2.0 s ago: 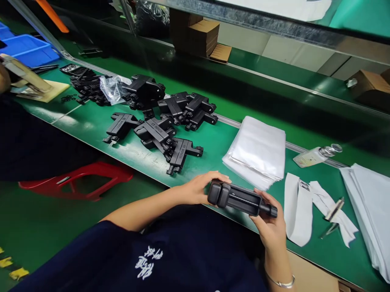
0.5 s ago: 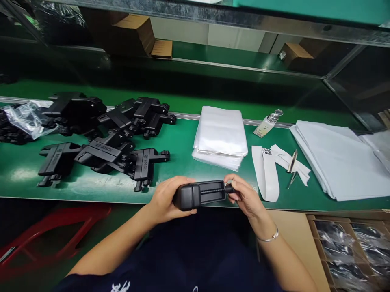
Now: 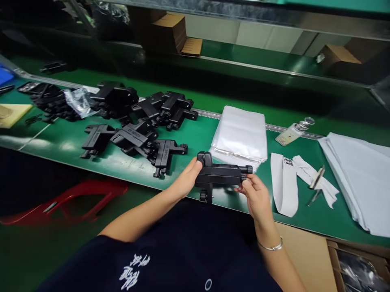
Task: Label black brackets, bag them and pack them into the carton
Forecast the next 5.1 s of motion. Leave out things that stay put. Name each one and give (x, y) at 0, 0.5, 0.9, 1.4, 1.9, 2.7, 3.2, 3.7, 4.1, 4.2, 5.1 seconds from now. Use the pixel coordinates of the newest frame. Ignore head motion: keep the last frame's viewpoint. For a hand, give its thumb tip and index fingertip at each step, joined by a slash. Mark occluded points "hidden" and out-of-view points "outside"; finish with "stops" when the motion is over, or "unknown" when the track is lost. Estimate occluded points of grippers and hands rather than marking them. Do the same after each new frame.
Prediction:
black clamp bracket: (219, 174) (220, 173) (217, 172) (219, 173) (210, 159) (230, 191) (236, 186) (224, 182) (211, 185) (212, 185) (207, 172)
white label backing strip: (285, 184) (285, 184) (285, 184) (285, 184) (285, 184) (285, 184) (285, 184) (285, 184) (285, 184) (285, 184) (278, 197)
left hand: (200, 162)/(207, 159) (198, 159)/(206, 158) (197, 158)/(205, 158) (199, 161)/(207, 159) (190, 149)/(203, 153) (225, 171)/(229, 163) (212, 201)/(220, 172) (206, 165)/(217, 173) (215, 162)/(226, 169) (214, 161)/(224, 169) (281, 176)/(277, 158)
right hand: (242, 180)/(240, 178) (238, 177)/(238, 173) (235, 176)/(236, 170) (240, 175)/(239, 172) (215, 204)/(211, 188) (227, 203)/(237, 180) (256, 199)/(257, 172) (240, 184)/(241, 178) (215, 196)/(224, 185) (219, 198)/(226, 182) (285, 190)/(281, 182)

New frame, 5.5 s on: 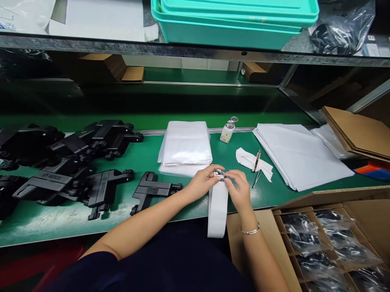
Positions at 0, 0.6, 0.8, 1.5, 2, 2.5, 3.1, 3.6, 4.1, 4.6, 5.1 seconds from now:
black clamp bracket: (152, 190) (152, 190) (152, 190) (152, 189) (162, 197) (165, 197) (164, 197) (166, 197) (168, 196) (166, 197) (196, 183)
white label backing strip: (218, 204) (225, 199) (225, 201) (229, 179) stops
small printed label: (220, 174) (252, 159) (234, 161) (214, 174) (165, 196) (167, 197) (167, 197) (166, 196) (166, 196) (168, 198) (198, 186)
small printed label: (217, 163) (223, 165) (224, 170) hidden hidden hidden hidden hidden hidden hidden hidden
left hand: (220, 178)/(223, 170) (220, 169)/(223, 168) (214, 178)/(220, 168) (146, 182)/(156, 176) (159, 193)/(164, 180) (159, 194)/(165, 182) (158, 194)/(165, 182) (161, 212)/(171, 203) (160, 213)/(170, 205) (153, 196)/(164, 187) (179, 163)/(186, 159)
right hand: (226, 178)/(224, 176) (237, 179)/(248, 164) (224, 181)/(233, 165) (220, 171)/(218, 174) (170, 188)/(173, 195) (172, 189)/(176, 195) (173, 190)/(175, 196) (172, 190)/(176, 196) (181, 195)/(177, 185) (182, 198)/(177, 184) (209, 196)/(205, 182)

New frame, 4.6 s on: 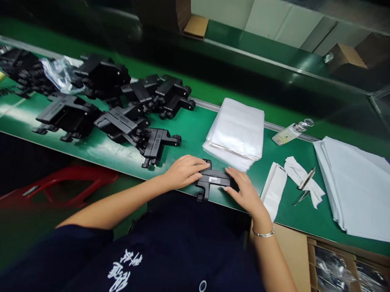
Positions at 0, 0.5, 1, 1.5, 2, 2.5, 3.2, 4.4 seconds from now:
black clamp bracket: (212, 178) (255, 182) (267, 186) (271, 188) (277, 188) (262, 190) (285, 192) (261, 231)
small printed label: (214, 180) (253, 185) (264, 189) (269, 189) (273, 189) (260, 197) hidden hidden
clear plastic bag: hidden hidden (242, 132) (237, 137) (213, 156) (216, 179) (215, 179) (220, 181)
clear plastic bag: hidden hidden hidden hidden (211, 132) (198, 146) stops
left hand: (203, 173)/(211, 167) (225, 148)/(232, 146) (228, 142)/(223, 145) (234, 123)/(225, 131) (209, 178)/(205, 177) (220, 179)/(223, 176) (217, 208)/(227, 191) (214, 178)/(212, 181)
right hand: (224, 184)/(222, 169) (259, 198)/(265, 186) (269, 200)/(279, 190) (273, 202)/(286, 192) (277, 204)/(292, 195) (268, 210)/(266, 205) (294, 205)/(290, 191) (274, 224)/(261, 202)

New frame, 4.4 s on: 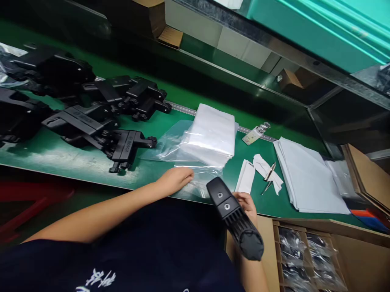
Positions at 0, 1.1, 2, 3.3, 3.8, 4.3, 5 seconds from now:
black clamp bracket: (233, 217) (196, 179) (222, 210) outside hidden hidden hidden
black clamp bracket: (129, 147) (129, 147) hidden hidden (124, 142) (136, 138) (187, 175)
clear plastic bag: (198, 180) (208, 199) (229, 205) outside hidden hidden hidden
left hand: (191, 177)/(190, 180) (208, 196)/(224, 190) (216, 214)/(235, 190) (228, 222)/(236, 221) (141, 142)/(142, 139) (133, 146)/(127, 129) (186, 162)/(190, 158)
right hand: (243, 209)/(234, 194) (197, 187)/(189, 178) (221, 215)/(225, 205) outside unknown

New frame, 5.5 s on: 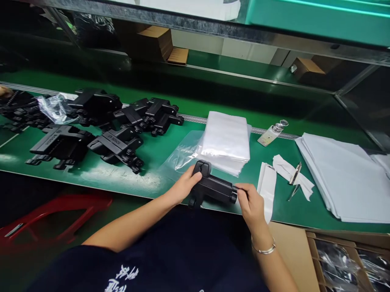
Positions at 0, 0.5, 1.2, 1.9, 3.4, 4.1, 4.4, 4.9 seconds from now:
black clamp bracket: (211, 187) (225, 192) (212, 193) (211, 178) (201, 162) (218, 193) (224, 188) (211, 185)
left hand: (203, 172)/(204, 169) (210, 200)/(213, 186) (200, 183)/(203, 170) (194, 165)/(199, 162) (180, 149)/(191, 155) (210, 170)/(217, 164) (196, 200)/(204, 164) (193, 167)/(201, 178)
right hand: (237, 189)/(233, 186) (243, 196)/(246, 180) (241, 202)/(231, 194) (233, 181)/(232, 180) (220, 189)/(225, 171) (236, 187)/(227, 175) (236, 202)/(240, 176) (229, 186)/(226, 184)

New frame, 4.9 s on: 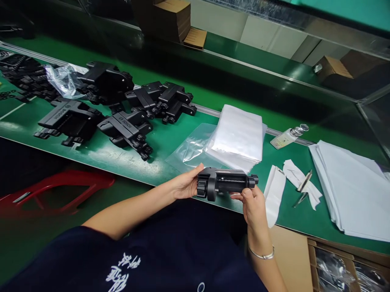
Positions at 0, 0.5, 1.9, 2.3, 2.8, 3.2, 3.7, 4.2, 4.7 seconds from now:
black clamp bracket: (223, 183) (213, 186) (233, 179) (233, 179) (233, 179) (233, 179) (227, 185) (224, 182) (223, 183)
white label backing strip: (274, 195) (274, 195) (269, 209) (261, 208) (267, 179) stops
small printed label: hidden hidden (289, 181) (295, 186) (283, 184) (246, 186) (232, 187) (228, 184) (227, 185)
left hand: (206, 163)/(213, 176) (221, 163)/(229, 170) (284, 184)/(278, 186) (276, 180)/(276, 185) (276, 188)/(280, 191) (237, 181)/(245, 186) (216, 180)/(226, 171) stops
right hand: (244, 188)/(238, 185) (220, 201)/(228, 190) (289, 189)/(284, 185) (304, 189)/(296, 188) (279, 193)/(280, 189) (254, 188)/(252, 191) (242, 188)/(239, 193) (234, 181)/(233, 187) (233, 181)/(233, 187)

